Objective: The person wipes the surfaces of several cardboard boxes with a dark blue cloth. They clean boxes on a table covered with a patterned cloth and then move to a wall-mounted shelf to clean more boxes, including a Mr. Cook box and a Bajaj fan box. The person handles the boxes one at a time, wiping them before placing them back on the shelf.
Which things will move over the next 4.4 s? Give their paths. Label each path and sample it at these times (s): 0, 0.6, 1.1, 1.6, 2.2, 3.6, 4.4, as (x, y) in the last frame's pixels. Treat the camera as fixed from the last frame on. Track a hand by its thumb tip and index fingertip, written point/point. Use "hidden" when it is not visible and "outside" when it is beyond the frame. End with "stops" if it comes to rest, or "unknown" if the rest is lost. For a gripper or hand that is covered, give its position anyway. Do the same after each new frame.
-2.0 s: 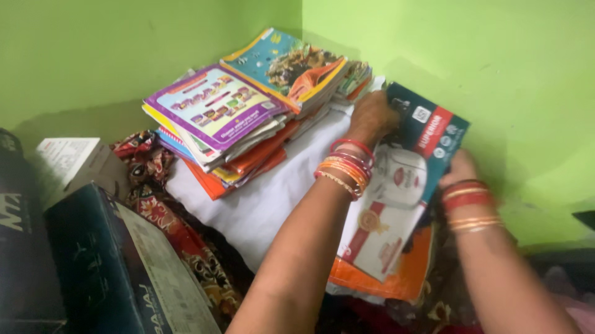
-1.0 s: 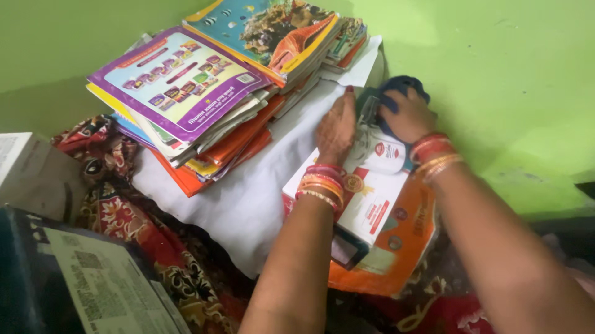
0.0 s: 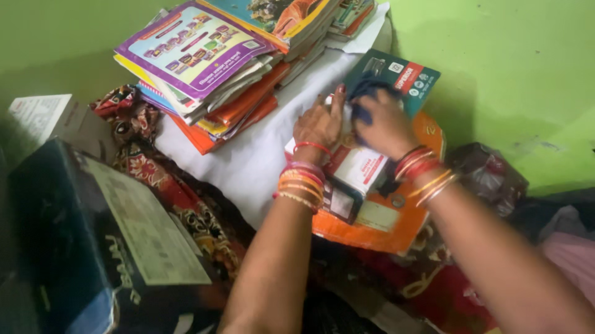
Mr. Cook pressure cooker box: (363, 137) (373, 134) (367, 129) (365, 121) (366, 135) (361, 128) (364, 118)
dark blue cloth: (369, 100) (358, 165) (386, 187) (438, 95) (401, 154) (357, 123) (386, 61)
left hand: (341, 89)/(329, 96) (354, 105)/(343, 93) (402, 155)/(384, 111) (407, 135)/(390, 107) (367, 113)/(323, 90) (329, 107)/(321, 113) (336, 86)/(326, 97)
right hand: (355, 125)/(355, 105) (353, 191)/(354, 178) (407, 136)/(405, 126) (430, 93)/(429, 84) (394, 135)/(416, 122) (357, 144)/(358, 124) (369, 83)/(370, 69)

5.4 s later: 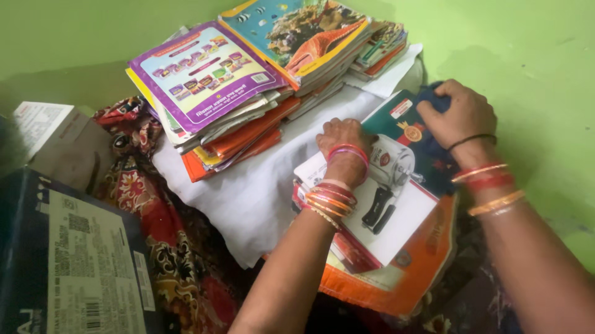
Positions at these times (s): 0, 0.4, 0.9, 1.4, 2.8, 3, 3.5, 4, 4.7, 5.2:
Mr. Cook pressure cooker box: (381, 178) (395, 193) (391, 193) (403, 197) (417, 190) (419, 188) (430, 188) (417, 192) (417, 176) (420, 192)
dark blue cloth: (434, 107) (421, 176) (392, 175) (388, 238) (443, 250) (442, 250) (396, 253) (383, 262) (395, 248) (447, 153)
left hand: (376, 138)/(355, 134) (374, 147)/(356, 143) (352, 158)/(337, 161) (357, 125)/(349, 147) (374, 170)/(361, 165) (378, 168)/(363, 163) (381, 167)/(382, 158) (373, 167)/(365, 164) (369, 168)/(365, 156) (430, 128)/(403, 117)
right hand: (418, 109)/(434, 99) (399, 174)/(403, 138) (384, 188)/(382, 162) (343, 218)/(361, 168) (350, 230)/(362, 215) (356, 228)/(363, 207) (347, 240)/(354, 222) (367, 282)/(348, 266) (408, 276)/(394, 264) (421, 180)/(421, 150)

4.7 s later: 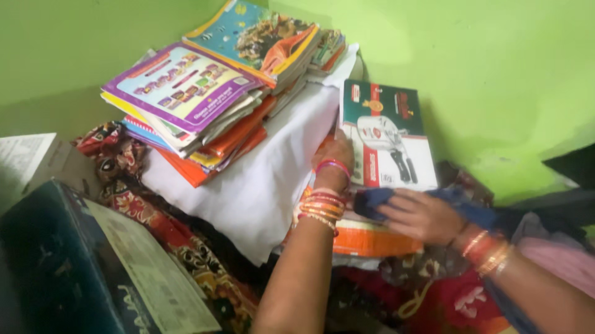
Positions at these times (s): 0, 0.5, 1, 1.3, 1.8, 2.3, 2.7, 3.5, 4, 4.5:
Mr. Cook pressure cooker box: (387, 144) (392, 155) (387, 154) (390, 147) (392, 153) (396, 148) (407, 149) (410, 145) (421, 160) (413, 146)
dark blue cloth: (386, 201) (404, 122) (395, 133) (418, 120) (404, 118) (436, 162) (397, 131) (392, 146) (383, 148) (379, 161)
left hand: (348, 145)/(341, 138) (388, 103)/(365, 100) (401, 133)/(367, 111) (408, 136)/(369, 111) (417, 142)/(377, 117) (420, 132)/(384, 118) (390, 86)/(381, 103) (363, 125)/(352, 111) (375, 130)/(372, 122) (366, 165)/(362, 157)
right hand: (401, 221)/(388, 214) (389, 147)/(384, 124) (356, 94)/(360, 94) (385, 96)/(387, 95) (382, 99)/(383, 97) (432, 146)/(447, 144) (394, 139)/(400, 109) (388, 107)/(379, 108) (389, 141)/(376, 124) (401, 112)/(405, 110)

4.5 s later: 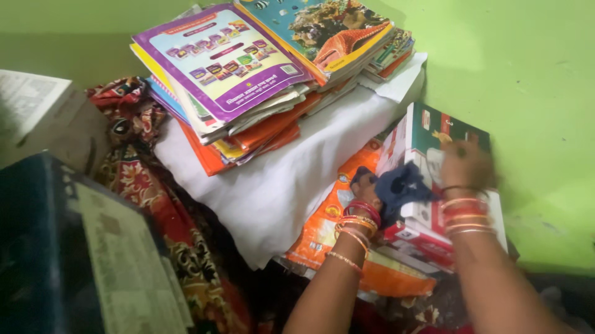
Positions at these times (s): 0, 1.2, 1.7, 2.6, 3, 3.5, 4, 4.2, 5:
Mr. Cook pressure cooker box: (442, 186) (392, 183) (399, 179) (393, 181) (392, 183) (401, 187) (401, 181) (391, 180) (472, 145)
dark blue cloth: (398, 188) (484, 214) (406, 160) (401, 131) (429, 155) (481, 186) (427, 235) (423, 231) (452, 195)
left hand: (383, 189)/(380, 179) (494, 181)/(484, 166) (384, 115)/(382, 122) (352, 124)/(352, 125) (363, 117)/(366, 134) (416, 148)/(388, 144) (461, 202)/(412, 171) (461, 198)/(413, 186) (538, 179)/(529, 169)
right hand: (442, 146)/(446, 144) (506, 167)/(478, 157) (403, 168)/(421, 133) (386, 148)/(374, 133) (397, 166)/(393, 147) (473, 179)/(487, 173) (440, 213)/(429, 211) (451, 206)/(439, 200) (565, 189)/(542, 161)

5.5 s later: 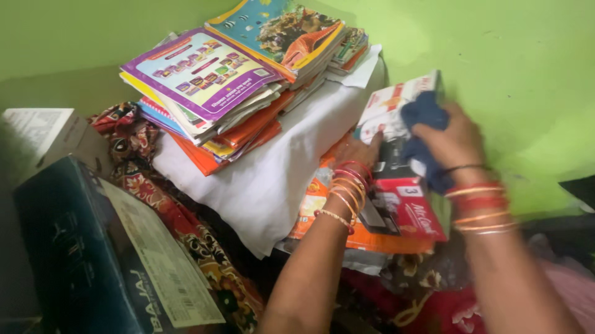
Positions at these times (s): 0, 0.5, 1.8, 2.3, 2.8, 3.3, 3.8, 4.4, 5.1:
dark blue cloth: (426, 125) (441, 177) outside hidden hidden hidden outside hidden outside
left hand: (384, 128)/(355, 135) (372, 147)/(351, 139) unknown
right hand: (421, 127)/(447, 105) (435, 160)/(435, 163) outside unknown

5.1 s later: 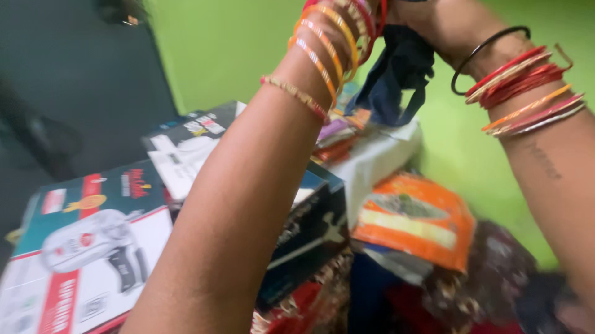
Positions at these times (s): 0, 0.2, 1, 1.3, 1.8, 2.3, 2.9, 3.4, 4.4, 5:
dark blue cloth: (395, 70) (459, 94) outside outside outside outside outside outside outside outside
left hand: outside/(370, 15) (442, 39)/(429, 51) outside outside outside outside outside (447, 309)/(458, 302) (451, 306)/(467, 285) (593, 253)/outside
right hand: (376, 25)/(374, 12) (447, 72)/(443, 59) outside outside outside outside outside outside outside/(485, 318) outside

